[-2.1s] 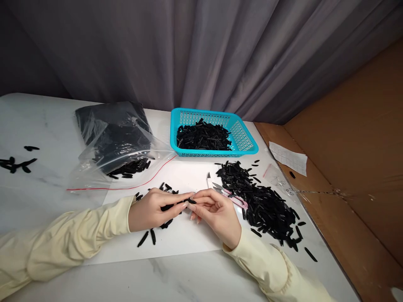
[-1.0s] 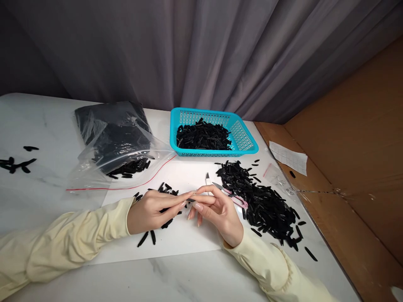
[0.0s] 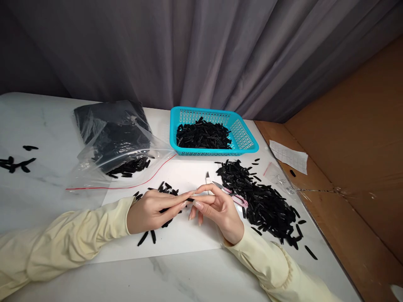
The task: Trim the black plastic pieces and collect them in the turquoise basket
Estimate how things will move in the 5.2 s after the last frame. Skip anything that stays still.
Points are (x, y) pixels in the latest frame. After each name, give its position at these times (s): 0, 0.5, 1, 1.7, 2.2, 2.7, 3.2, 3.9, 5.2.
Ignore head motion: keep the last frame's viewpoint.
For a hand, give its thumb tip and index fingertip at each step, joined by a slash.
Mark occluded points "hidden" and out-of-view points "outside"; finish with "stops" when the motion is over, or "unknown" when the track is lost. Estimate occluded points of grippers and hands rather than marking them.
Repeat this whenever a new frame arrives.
small black plastic piece: hidden hidden hidden (166, 191) (187, 202) (188, 203) (190, 198) stops
handful of black plastic pieces: (164, 210) (168, 197) (162, 195) (163, 196) (164, 200) stops
left hand: (183, 203)/(200, 192) (178, 181)/(190, 179) (172, 168)/(188, 181) (177, 172)/(178, 198) (182, 185)/(192, 184) (182, 201)/(194, 194) (183, 199)/(193, 189) (184, 199)/(193, 195) (184, 200)/(193, 196)
right hand: (195, 203)/(196, 195) (250, 184)/(247, 184) (199, 196)/(192, 193) (168, 192)/(166, 191) (191, 203)/(186, 195) (191, 207)/(185, 200) (194, 202)/(190, 195) (194, 199)/(198, 196) (194, 201)/(200, 195)

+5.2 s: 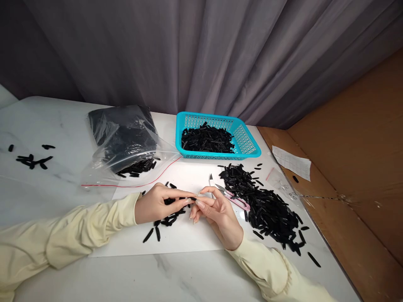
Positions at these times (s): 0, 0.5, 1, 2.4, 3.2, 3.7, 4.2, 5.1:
small black plastic piece: (193, 199) (194, 197) (194, 197) (191, 198) (200, 187) hidden hidden hidden
handful of black plastic pieces: (169, 200) (169, 198) (169, 197) (168, 199) (165, 195) (164, 192) (166, 195) (169, 193)
left hand: (189, 200)/(197, 197) (186, 198)/(195, 195) (186, 196)/(195, 198) (184, 197)/(196, 191) (185, 186)/(195, 188) (175, 167)/(186, 184) (182, 174)/(190, 186) (187, 194)/(196, 183)
right hand: (198, 201)/(203, 195) (199, 201)/(202, 196) (200, 198)/(202, 196) (197, 203)/(203, 194) (205, 188)/(207, 184) (182, 172)/(176, 175) (179, 191)/(185, 190) (190, 196)/(193, 190)

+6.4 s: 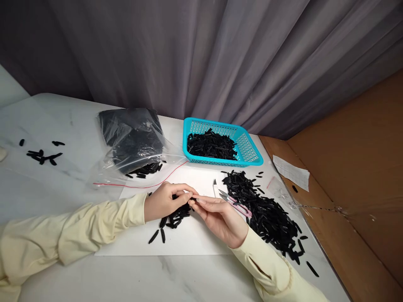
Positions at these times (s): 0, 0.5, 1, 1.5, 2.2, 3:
handful of black plastic pieces: (175, 196) (173, 198) (172, 200) (171, 202) (173, 205) (183, 191)
left hand: (190, 195)/(196, 197) (190, 195)/(201, 189) (190, 197)/(199, 193) (189, 196)/(201, 187) (189, 200)/(203, 192) (198, 178)/(190, 187)
right hand: (199, 203)/(193, 195) (201, 197)/(193, 196) (203, 198)/(197, 195) (202, 200)/(203, 193) (200, 197)/(201, 196) (179, 157)/(165, 167)

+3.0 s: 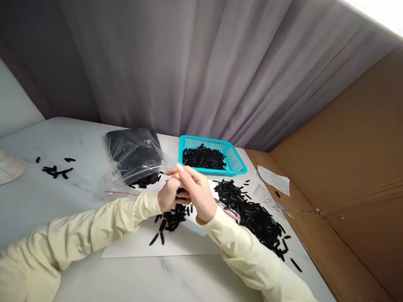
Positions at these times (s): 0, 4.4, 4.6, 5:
left hand: (192, 182)/(186, 189) (197, 195)/(204, 186) (197, 189)/(205, 183) (173, 216)/(188, 198)
right hand: (178, 165)/(167, 174) (190, 178)/(193, 194) (187, 177)/(186, 190) (195, 180)/(184, 186)

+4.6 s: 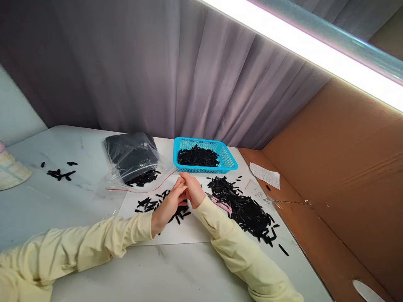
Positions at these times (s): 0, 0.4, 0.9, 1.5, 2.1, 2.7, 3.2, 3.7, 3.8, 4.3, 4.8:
handful of black plastic pieces: hidden hidden (169, 204) (179, 203) (179, 202) (172, 186) (168, 185) (177, 186) (179, 183) (181, 187) (176, 188)
left hand: (188, 184)/(197, 179) (165, 208)/(179, 192) (154, 234)/(160, 194) (186, 217)/(191, 188) (188, 208)/(181, 200) (186, 184)/(180, 194) (178, 177)/(176, 174) (188, 169)/(193, 172) (188, 171)/(193, 174) (187, 178)/(183, 181) (187, 180)/(180, 181)
right hand: (180, 174)/(179, 186) (186, 176)/(177, 182) (206, 195)/(200, 198) (207, 195)/(203, 199) (207, 196)/(203, 200) (207, 196)/(205, 200) (208, 195)/(205, 198) (183, 210)/(180, 198) (180, 207)/(175, 198) (184, 199)/(179, 195) (188, 184)/(193, 188)

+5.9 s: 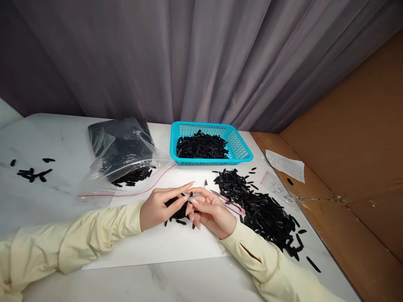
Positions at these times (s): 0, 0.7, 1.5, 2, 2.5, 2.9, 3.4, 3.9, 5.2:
left hand: (185, 198)/(196, 184) (177, 186)/(180, 202) (183, 198)/(193, 193) (183, 199)/(192, 194) (183, 197)/(192, 193) (183, 198)/(191, 194) (183, 197)/(192, 193) (183, 199)/(192, 193) (184, 198)/(188, 177)
right hand: (192, 201)/(188, 193) (199, 194)/(195, 193) (196, 201)/(196, 196) (197, 198)/(196, 198) (196, 201)/(196, 198) (196, 199)/(197, 200) (196, 199)/(196, 202) (193, 204)/(192, 203) (199, 168)/(198, 170)

